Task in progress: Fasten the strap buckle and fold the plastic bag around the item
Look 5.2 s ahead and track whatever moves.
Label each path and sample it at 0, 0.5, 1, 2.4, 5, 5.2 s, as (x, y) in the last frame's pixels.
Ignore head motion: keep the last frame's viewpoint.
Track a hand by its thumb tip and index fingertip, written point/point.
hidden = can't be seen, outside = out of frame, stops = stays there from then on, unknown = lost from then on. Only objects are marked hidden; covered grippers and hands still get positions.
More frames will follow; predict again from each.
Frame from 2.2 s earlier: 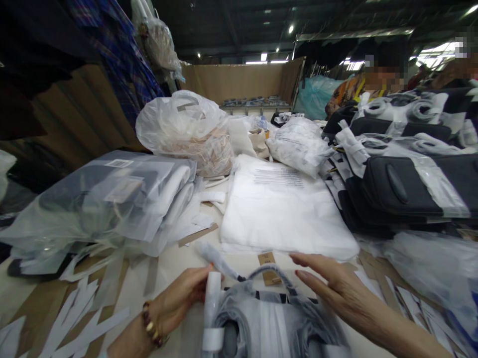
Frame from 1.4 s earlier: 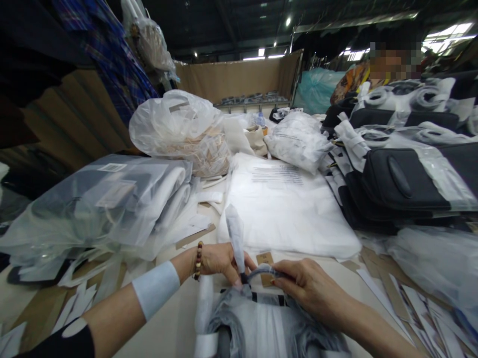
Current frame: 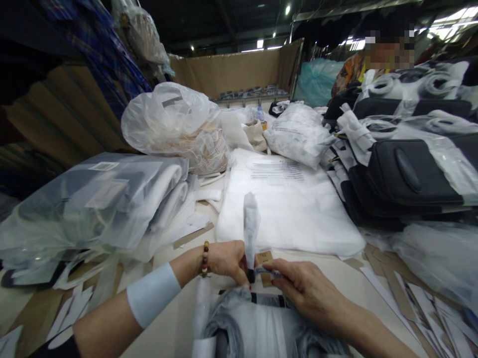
black handbag with wrapped handles and strap: (267, 326) (269, 328) (270, 330) (297, 357) hidden outside
left hand: (253, 300)/(259, 284) (271, 292)/(272, 282) (262, 288)/(270, 282) outside/(307, 335) unknown
right hand: (275, 281)/(260, 273) (275, 282)/(262, 278) (277, 285)/(269, 280) (301, 320)/(311, 347) unknown

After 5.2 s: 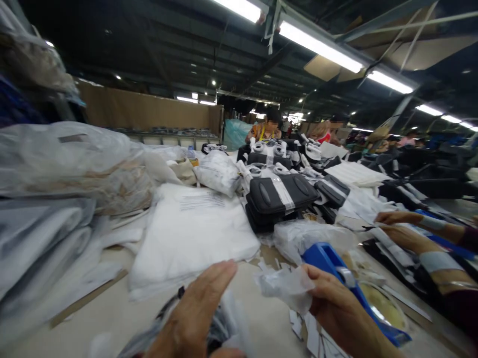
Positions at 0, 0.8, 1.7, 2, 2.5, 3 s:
black handbag with wrapped handles and strap: (190, 328) outside outside outside outside outside
small clear printed plastic bag: (285, 284) (203, 354) outside outside outside (226, 332)
left hand: (230, 348)/(228, 276) (197, 332)/(195, 320) outside/(159, 357) (127, 351)/outside outside/(111, 334) outside
right hand: (305, 287)/(304, 290) (214, 314)/(219, 324) (204, 320)/(207, 330) (208, 317)/(212, 327) (224, 308)/(229, 309) (246, 292)/(251, 285)

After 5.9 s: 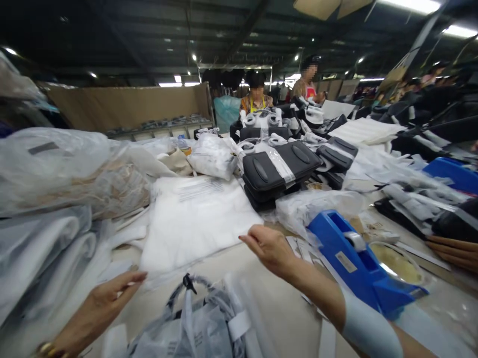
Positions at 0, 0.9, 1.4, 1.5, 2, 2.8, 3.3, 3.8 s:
large translucent printed plastic bag: (196, 219) (203, 210) (197, 202) (196, 202) (191, 208) (188, 217) (179, 233) (175, 233)
left hand: (146, 277)/(150, 277) (177, 257)/(179, 248) (173, 244)/(175, 249) (170, 246)/(172, 250) (183, 239)/(179, 246) (147, 257)/(158, 258) (94, 308)/(105, 307) (104, 295)/(107, 300)
right hand: (246, 238)/(251, 242) (210, 237)/(209, 239) (206, 228)/(207, 232) (204, 230)/(207, 232) (196, 232)/(205, 236) (206, 246)/(205, 251) (242, 242)/(241, 239) (236, 248)/(244, 242)

